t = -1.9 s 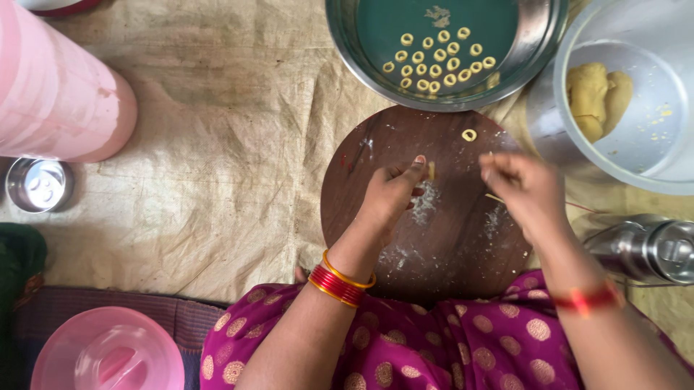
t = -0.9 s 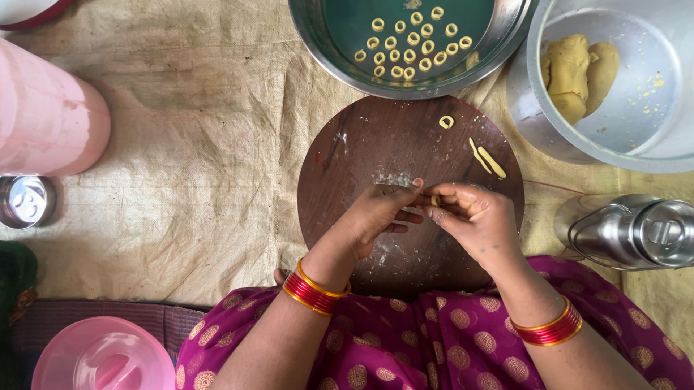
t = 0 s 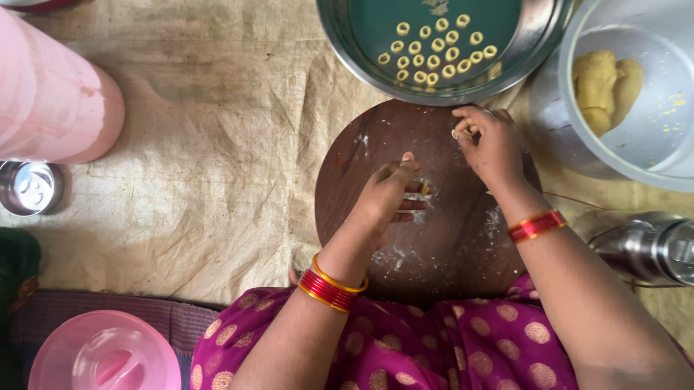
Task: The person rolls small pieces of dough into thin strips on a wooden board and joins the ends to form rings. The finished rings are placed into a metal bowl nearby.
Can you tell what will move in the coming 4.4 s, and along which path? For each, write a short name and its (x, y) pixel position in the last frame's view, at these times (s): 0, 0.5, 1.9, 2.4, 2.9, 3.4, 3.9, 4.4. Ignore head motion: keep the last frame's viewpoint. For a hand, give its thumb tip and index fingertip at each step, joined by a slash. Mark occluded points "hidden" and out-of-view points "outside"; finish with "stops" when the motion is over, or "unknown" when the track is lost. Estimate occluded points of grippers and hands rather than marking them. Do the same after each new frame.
yellow dough ring: (425, 188) (431, 185) (450, 190) (447, 191) (444, 191) (452, 195) (454, 193) (446, 194)
left hand: (408, 156)/(420, 170) (400, 147)/(423, 166) (440, 207)/(435, 164) (444, 204)/(432, 160) (444, 201)/(427, 156) (441, 196)/(437, 162) (440, 192)/(436, 163) (427, 181)/(424, 170)
right hand: (459, 133)/(458, 115) (452, 128)/(448, 122) (451, 212)/(447, 180) (448, 213)/(443, 179) (447, 213)/(445, 177) (445, 207)/(444, 182) (448, 206)/(448, 180) (453, 199)/(446, 181)

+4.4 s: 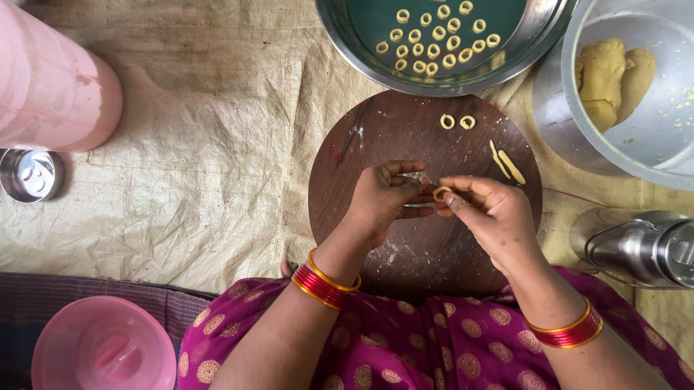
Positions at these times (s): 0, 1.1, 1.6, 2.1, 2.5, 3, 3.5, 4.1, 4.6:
yellow dough ring: (467, 122) hidden hidden (471, 124) (468, 127) (459, 158) (464, 188) (456, 199) (451, 199)
yellow dough ring: (442, 194) (426, 120) stops
left hand: (423, 181)/(422, 169) (388, 198)/(387, 190) (390, 196)/(388, 188) (389, 195)/(387, 188) (391, 192)/(386, 189) (426, 180)/(424, 175) (455, 200)/(458, 193) (445, 206)/(444, 199) (444, 193)/(443, 196)
right hand: (450, 200)/(443, 181) (424, 126)/(430, 118) (439, 115)/(442, 112) (475, 120)/(476, 115) (475, 127)/(476, 119) (480, 159)/(472, 151) (476, 194)/(473, 180) (465, 198)/(458, 187) (461, 199)/(458, 187)

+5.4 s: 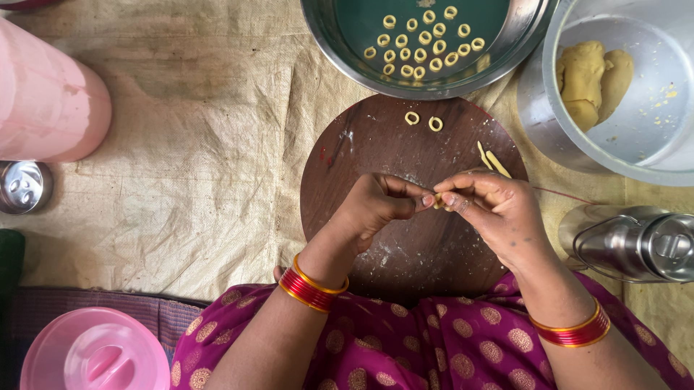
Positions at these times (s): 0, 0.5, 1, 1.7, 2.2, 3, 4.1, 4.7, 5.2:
yellow dough ring: (438, 200) (440, 202) (434, 200) (435, 199) (436, 199) (435, 197) (453, 118) stops
left hand: (424, 208)/(432, 198) (428, 205)/(430, 198) (428, 203)/(428, 195) (427, 199)/(427, 198) (425, 192)/(423, 199) (424, 203)/(424, 196) (380, 194)/(371, 189) (397, 214)/(379, 203) (412, 256)/(413, 241)
right hand: (447, 200)/(440, 187) (449, 200)/(442, 187) (448, 201)/(440, 180) (448, 199)/(442, 185) (442, 200)/(437, 190) (441, 202)/(437, 188) (511, 159)/(507, 151) (487, 192)/(489, 187) (487, 198)/(488, 192)

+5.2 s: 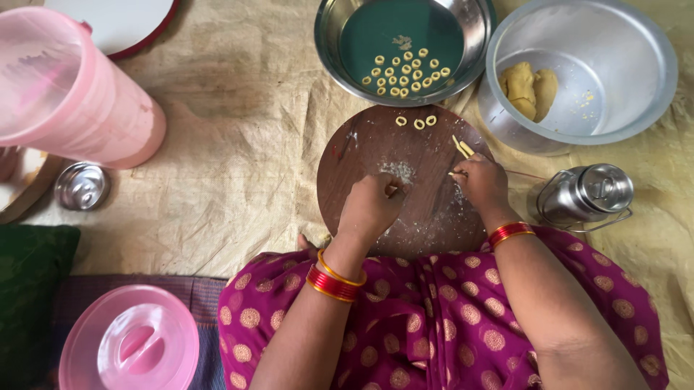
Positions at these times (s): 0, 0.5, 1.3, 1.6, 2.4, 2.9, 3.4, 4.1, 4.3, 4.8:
thin dough strip: (455, 175) (412, 172) (415, 175) (415, 180) (419, 179) (413, 182) (417, 185) (409, 172) (413, 162) (409, 170)
left hand: (401, 193)/(401, 186) (339, 163)/(339, 164) (343, 150)/(336, 154) (343, 150)/(337, 153) (344, 151)/(340, 152) (343, 152)/(338, 156) (343, 154)/(337, 155) (343, 154)/(339, 155) stops
right hand: (457, 178)/(458, 174) (420, 174)/(414, 167) (391, 199)/(406, 166) (390, 204)/(402, 168) (397, 200)/(410, 169) (401, 208)/(417, 177) (394, 207)/(409, 177) (382, 205)/(409, 169) (383, 194)/(413, 159) (376, 208)/(397, 172)

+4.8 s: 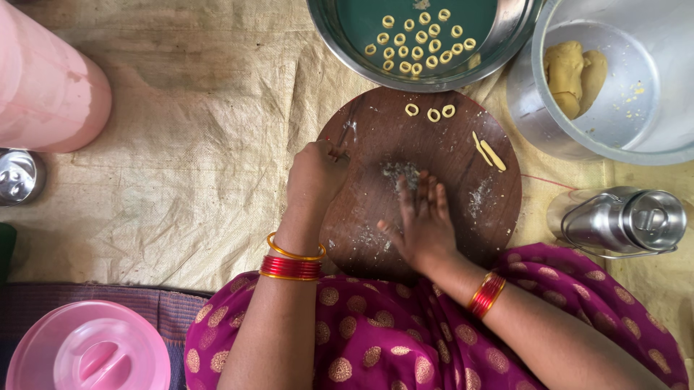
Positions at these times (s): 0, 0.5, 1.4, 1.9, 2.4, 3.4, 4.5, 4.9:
thin dough strip: (423, 173) (419, 184) hidden hidden hidden (412, 183) (412, 194) (421, 200)
left hand: (346, 160)/(341, 161) (346, 158)/(341, 157) (346, 162)/(340, 164) (347, 162)/(340, 164) (346, 163)/(341, 165) (347, 164)/(338, 164) (344, 168)/(336, 167) (355, 198)/(352, 173)
right hand: (382, 220)/(409, 175) (408, 211)/(432, 170) (379, 219)/(407, 176) (369, 226)/(381, 181) (368, 225)/(378, 180) (381, 229)/(389, 185) (376, 244)/(390, 197) (404, 255)/(440, 206)

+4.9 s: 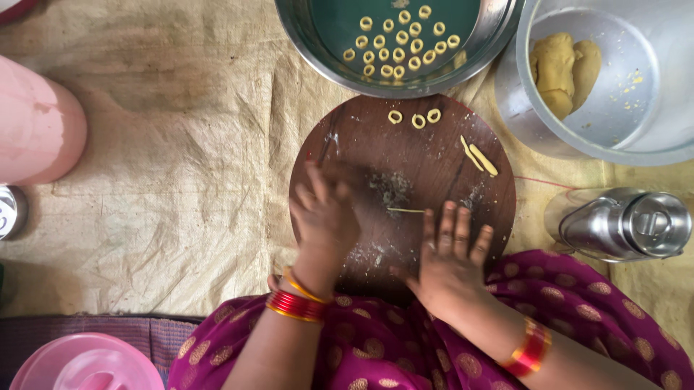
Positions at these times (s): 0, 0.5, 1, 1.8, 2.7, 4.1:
thin dough strip: (410, 210) (409, 210) (408, 206) (407, 212) (409, 214) (420, 191)
left hand: (341, 211)/(337, 183) (393, 253)/(402, 202) (395, 249)/(396, 201) (379, 200)/(391, 183) (397, 225)/(411, 218) (411, 191)/(420, 188)
right hand: (394, 269)/(431, 215) (395, 257)/(416, 207) (398, 251)/(420, 201) (426, 216)/(426, 212) (427, 212)/(428, 205) (427, 207)/(428, 200)

